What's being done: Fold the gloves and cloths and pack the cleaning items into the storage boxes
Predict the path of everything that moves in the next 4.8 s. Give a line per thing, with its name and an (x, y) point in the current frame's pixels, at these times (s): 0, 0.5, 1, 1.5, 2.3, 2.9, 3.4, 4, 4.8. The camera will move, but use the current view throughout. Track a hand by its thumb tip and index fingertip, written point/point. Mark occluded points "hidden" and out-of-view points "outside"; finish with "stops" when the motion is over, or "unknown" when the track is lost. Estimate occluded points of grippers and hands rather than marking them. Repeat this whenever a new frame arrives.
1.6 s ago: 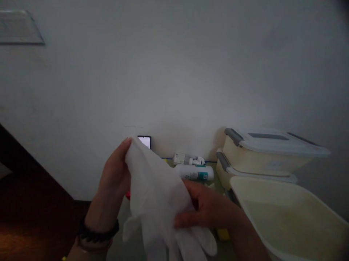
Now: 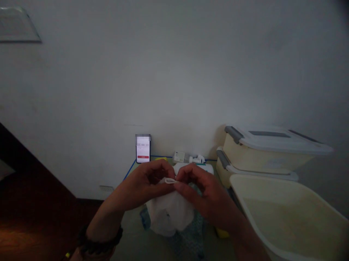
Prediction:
white disposable gloves: (170, 207) (179, 195) (186, 186) (208, 179) (205, 181) (188, 203) (173, 189) (180, 194) (181, 201)
left hand: (178, 187)/(174, 182) (183, 201)/(180, 191) (167, 185)/(164, 180) (163, 173)/(172, 163) (166, 164)/(162, 165) (176, 192)/(183, 175) (164, 161)/(162, 167) (169, 159)/(165, 173) (177, 170)/(177, 166)
right hand: (177, 184)/(178, 185) (190, 168)/(187, 176) (228, 149)/(222, 158) (240, 146)/(232, 153) (251, 147)/(236, 144) (184, 173)/(180, 179) (188, 174)/(187, 169) (197, 163)/(196, 163) (190, 174)/(182, 165)

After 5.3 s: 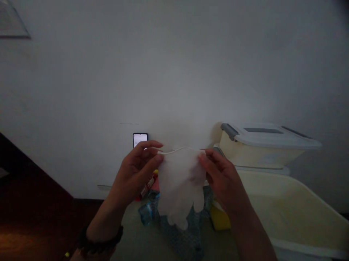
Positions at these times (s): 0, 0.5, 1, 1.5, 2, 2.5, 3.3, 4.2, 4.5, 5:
white disposable gloves: (181, 184) (180, 190) (178, 194) (172, 215) (173, 200) (177, 206) (170, 192) (171, 184) (173, 184) (175, 185)
left hand: (164, 157)/(163, 148) (168, 165)/(165, 162) (162, 177)/(166, 178) (139, 191)/(141, 192) (157, 178)/(152, 188) (169, 185)/(159, 191) (165, 171)/(156, 171) (162, 158)/(157, 152) (161, 156)/(155, 151) (164, 160)/(163, 159)
right hand: (197, 156)/(194, 161) (198, 162)/(196, 159) (191, 177)/(189, 176) (206, 196)/(202, 192) (196, 192)/(201, 191) (189, 199)/(186, 198) (190, 176)/(195, 177) (193, 160)/(198, 156) (195, 158)/(202, 152) (196, 161)/(197, 159)

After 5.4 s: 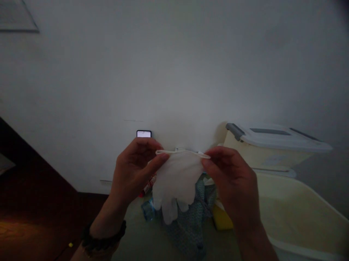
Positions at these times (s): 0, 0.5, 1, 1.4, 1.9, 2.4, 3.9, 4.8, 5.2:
white disposable gloves: (176, 181) (179, 182) (182, 189) (182, 187) (179, 189) (188, 189) (181, 189) (177, 197) (175, 192)
left hand: (167, 155)/(159, 149) (172, 157)/(165, 151) (179, 169)/(183, 163) (179, 166)/(185, 163) (183, 172)/(177, 149) (196, 196)/(195, 169) (175, 172)/(192, 158) (178, 176)/(180, 172) (176, 169)/(174, 163)
right hand: (203, 160)/(208, 154) (198, 164)/(204, 159) (190, 170)/(193, 162) (189, 170)/(192, 162) (194, 167)/(198, 163) (203, 162)/(208, 158) (192, 168)/(194, 159) (194, 172)/(193, 172) (199, 161)/(194, 156)

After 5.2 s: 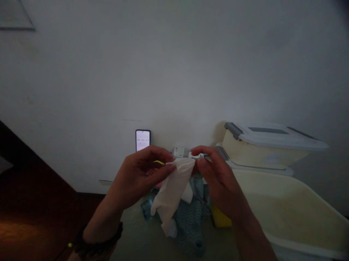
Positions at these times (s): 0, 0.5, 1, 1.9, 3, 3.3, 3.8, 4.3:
white disposable gloves: (173, 191) (174, 195) (183, 189) (203, 180) (182, 193) (181, 191) (175, 194) (177, 192)
left hand: (175, 168)/(172, 162) (172, 173)/(171, 166) (169, 167)/(169, 164) (180, 164)/(173, 168) (173, 157)/(174, 156) (176, 153)/(179, 149) (179, 151)/(179, 148) (176, 148)/(174, 144)
right hand: (197, 161)/(192, 155) (189, 170)/(194, 163) (204, 167)/(202, 164) (232, 180)/(221, 185) (209, 163)/(207, 165) (207, 162)/(203, 163) (197, 155)/(193, 155) (204, 152)/(197, 144)

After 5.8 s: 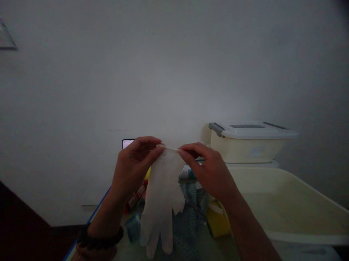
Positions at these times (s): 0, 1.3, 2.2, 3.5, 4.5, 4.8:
white disposable gloves: (164, 196) (162, 198) (174, 194) (166, 193) (161, 192) (161, 191)
left hand: (164, 150)/(160, 145) (161, 148)/(157, 149) (156, 143)/(153, 145) (166, 154)/(159, 145) (165, 157)/(161, 156) (163, 153)/(161, 152)
right hand: (182, 153)/(178, 152) (171, 166)/(171, 161) (191, 144)/(180, 142) (177, 155)/(178, 150) (178, 158)/(177, 151) (177, 159)/(176, 150)

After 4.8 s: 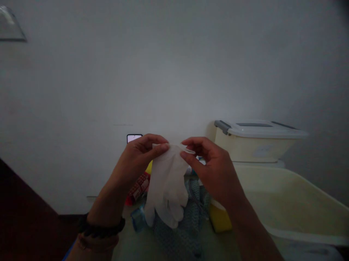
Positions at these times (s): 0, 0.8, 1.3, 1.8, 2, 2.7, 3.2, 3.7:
left hand: (169, 147)/(167, 146) (176, 149)/(173, 144) (173, 151)/(175, 142) (171, 148)/(172, 143) (173, 150)/(174, 141) (174, 154)/(180, 142) (172, 155)/(177, 151) (164, 145)/(168, 144)
right hand: (183, 154)/(182, 145) (176, 157)/(181, 147) (180, 154)/(176, 146) (178, 152)/(178, 150) (176, 152)/(176, 150) (177, 152)/(177, 150) (178, 153)/(181, 152) (183, 159)/(186, 153)

